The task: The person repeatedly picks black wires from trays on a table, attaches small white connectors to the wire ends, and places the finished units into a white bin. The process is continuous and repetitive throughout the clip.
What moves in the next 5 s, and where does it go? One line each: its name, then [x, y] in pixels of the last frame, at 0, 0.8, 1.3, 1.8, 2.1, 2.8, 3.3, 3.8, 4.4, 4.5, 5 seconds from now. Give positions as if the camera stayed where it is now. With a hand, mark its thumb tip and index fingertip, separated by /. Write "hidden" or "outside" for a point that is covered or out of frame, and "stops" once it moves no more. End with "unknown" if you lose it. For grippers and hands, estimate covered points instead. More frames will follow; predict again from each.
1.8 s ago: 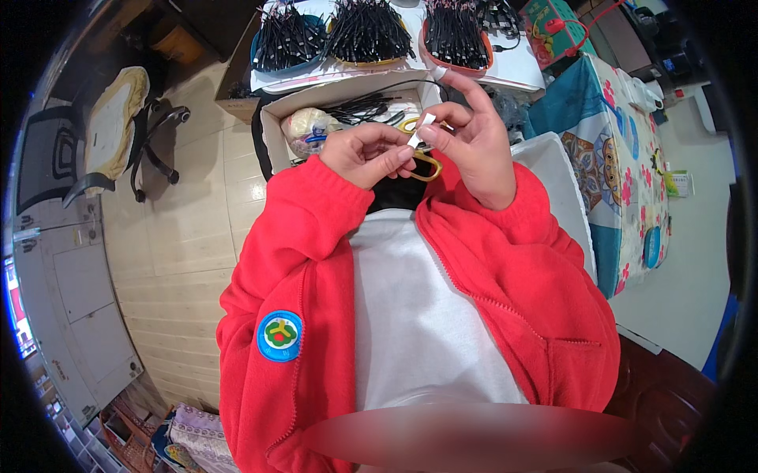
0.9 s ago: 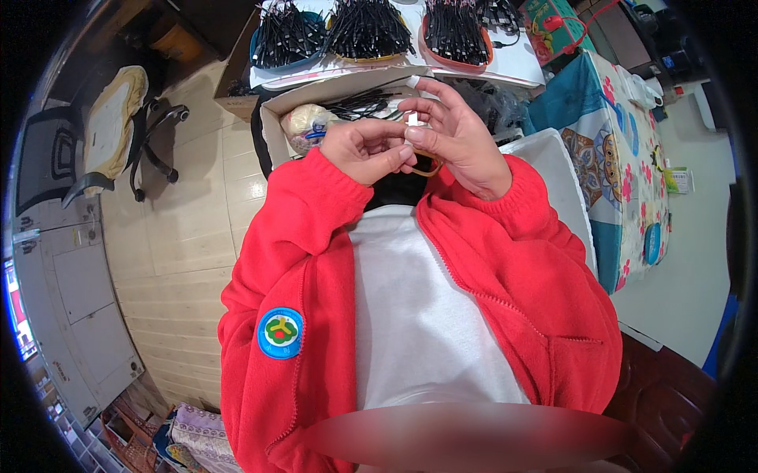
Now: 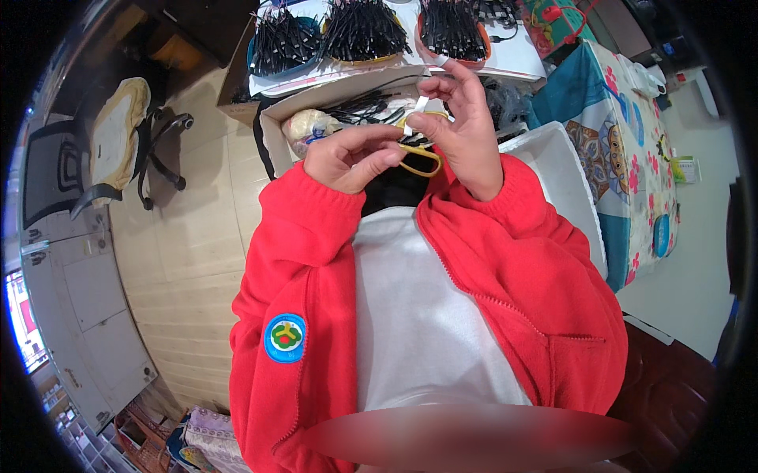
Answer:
left hand: [391, 149]/[396, 130] [389, 145]/[396, 127] [392, 145]/[400, 126] [397, 148]/[403, 128] [397, 145]/[401, 130] [384, 131]/[395, 118] [397, 142]/[398, 131] [394, 159]/[405, 150] [390, 161]/[391, 129] [395, 163]/[386, 114] [400, 168]/[402, 118]
right hand: [411, 120]/[441, 66] [415, 124]/[414, 80] [402, 128]/[419, 75] [406, 129]/[404, 91] [401, 130]/[409, 86] [400, 141]/[403, 84] [400, 148]/[403, 88] [401, 158]/[391, 103] [400, 148]/[393, 92] [400, 147]/[396, 88] [416, 137]/[378, 124]

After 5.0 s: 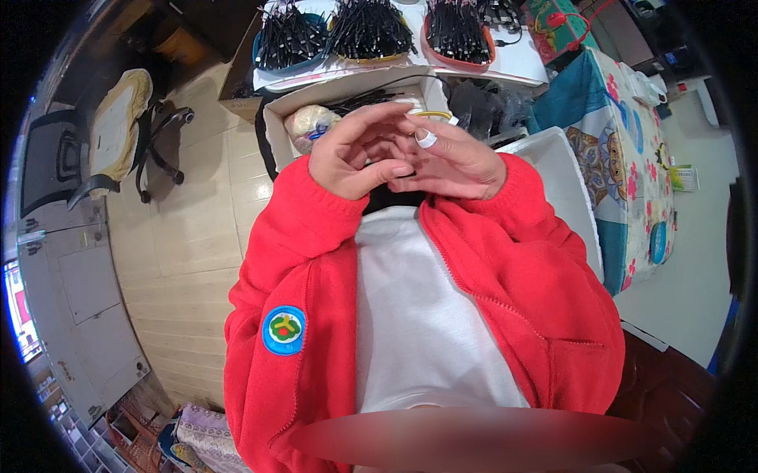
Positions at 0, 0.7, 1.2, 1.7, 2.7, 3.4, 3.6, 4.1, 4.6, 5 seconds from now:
left hand: [404, 165]/[408, 116] [395, 139]/[414, 135] [378, 130]/[394, 124] [407, 149]/[412, 134] [413, 139]/[420, 128] [411, 151]/[420, 140] [414, 150]/[421, 137] [413, 105]/[411, 105] [415, 146]/[421, 133] [414, 147]/[418, 138]
right hand: [422, 135]/[383, 122] [410, 149]/[368, 128] [472, 124]/[465, 139] [429, 133]/[434, 129] [422, 148]/[427, 145] [423, 146]/[426, 146] [421, 146]/[427, 146] [418, 157]/[428, 156] [424, 138]/[430, 139] [425, 140]/[433, 135]

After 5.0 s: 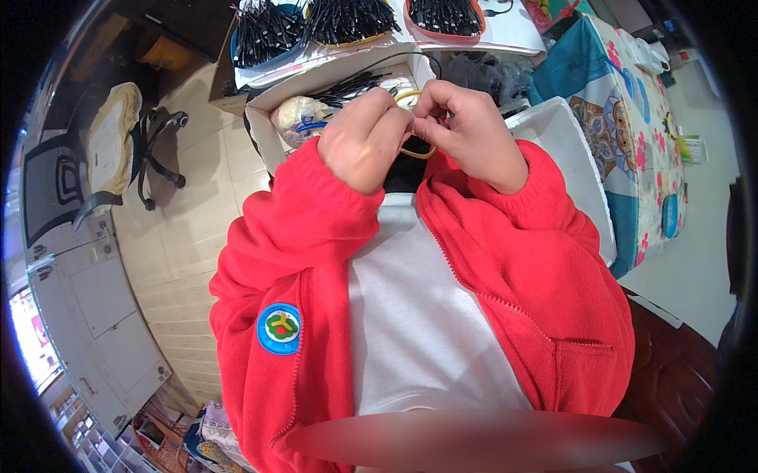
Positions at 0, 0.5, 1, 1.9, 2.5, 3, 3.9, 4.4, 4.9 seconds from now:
left hand: [402, 131]/[403, 121] [404, 132]/[406, 119] [402, 133]/[406, 116] [403, 132]/[402, 120] [387, 130]/[395, 121] [399, 126]/[400, 113] [401, 118]/[401, 107] [397, 143]/[410, 128] [416, 141]/[418, 99]
right hand: [413, 122]/[422, 116] [411, 120]/[420, 118] [412, 119]/[421, 116] [412, 118]/[420, 113] [407, 111]/[416, 115] [408, 119]/[418, 122] [406, 125]/[418, 126] [410, 128]/[418, 130] [418, 121]/[413, 135]

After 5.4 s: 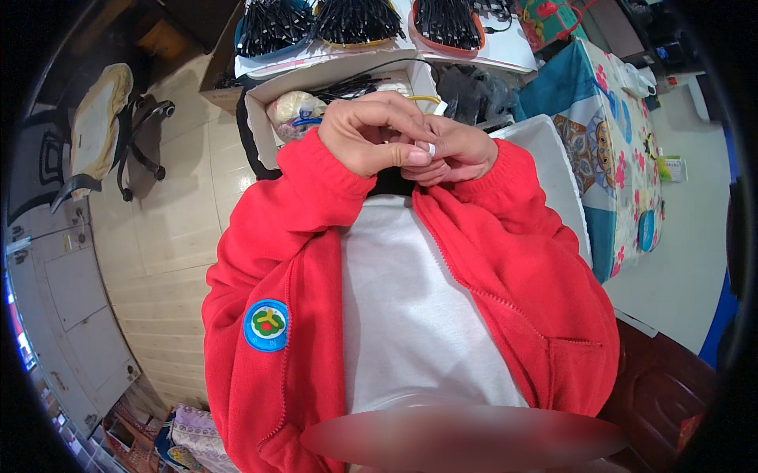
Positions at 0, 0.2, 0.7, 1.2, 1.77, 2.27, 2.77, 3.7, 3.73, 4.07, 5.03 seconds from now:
dark red cardboard box with white inside, holding tools: [339, 104] [339, 104] [339, 104] [339, 104] [339, 104] [354, 111] [346, 113] [631, 182] [635, 184] [635, 170] [637, 155]
left hand: [418, 158]/[429, 137] [412, 148]/[427, 126] [403, 127]/[419, 117] [361, 106]/[368, 99] [345, 107]/[354, 101] [249, 112]/[231, 93] [257, 147]/[252, 137] [406, 110]/[411, 97] [401, 107]/[405, 95] [294, 42]/[294, 38] [281, 21]/[267, 21]
right hand: [425, 144]/[415, 155] [414, 134]/[418, 160] [417, 123]/[455, 190] [463, 97]/[458, 92] [493, 83]/[457, 76] [450, 121]/[446, 96] [421, 136]/[417, 98] [636, 235]/[634, 222] [639, 235]/[637, 223] [644, 210]/[632, 208] [410, 1]/outside

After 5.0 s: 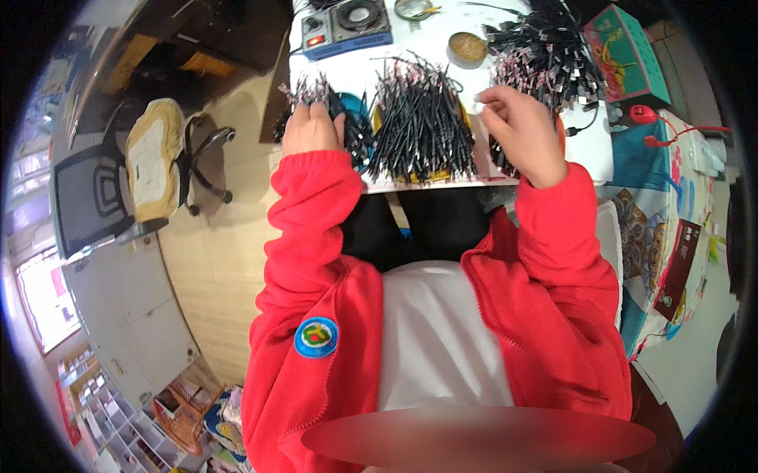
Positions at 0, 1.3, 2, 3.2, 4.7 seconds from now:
short black wire with silver connector: [313, 111] [409, 125] hidden [415, 218] [425, 219]
short black wire with stripped end: hidden hidden [440, 47] [432, 216] [435, 216]
left hand: [336, 118]/[320, 119] [411, 126]/[417, 123] [361, 101]/[358, 95] [415, 190]/[427, 173] [416, 214]/[434, 216]
right hand: [488, 109]/[485, 100] [431, 53]/[437, 47] [421, 31]/[424, 30] [429, 206]/[433, 199] [447, 216]/[441, 199]

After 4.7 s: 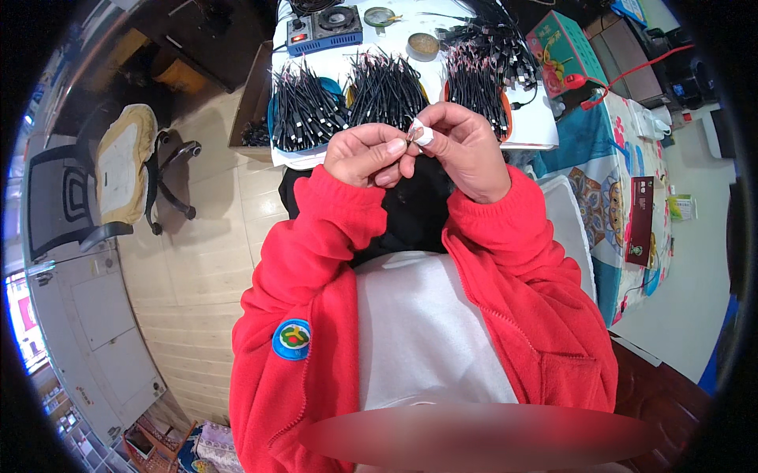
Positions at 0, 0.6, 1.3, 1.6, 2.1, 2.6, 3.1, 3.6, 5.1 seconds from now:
short black wire with silver connector: [403, 144] [407, 144] [429, 143] [420, 132] [413, 132] [418, 138] [420, 131] [424, 131] [456, 152]
short black wire with stripped end: [411, 141] [414, 142] [435, 144] [425, 136] [420, 136] [422, 141] [425, 131] [428, 132] hidden
black cable with USB plug: hidden hidden hidden hidden [501, 76] [437, 129] [431, 128] [433, 130] [545, 217]
left hand: [395, 141]/[410, 145] [403, 145]/[412, 138] [422, 148]/[431, 141] [414, 135]/[424, 131] [409, 132]/[419, 129] [414, 114]/[422, 105] [417, 129]/[424, 120] [421, 133]/[426, 124] [451, 149]/[462, 151]
right hand: [422, 134]/[414, 126] [430, 130]/[419, 126] [462, 124]/[448, 114] [498, 93]/[501, 92] [499, 79]/[505, 77] [443, 143]/[440, 138] [452, 127]/[449, 119] [446, 127]/[441, 118] [551, 199]/[554, 196]

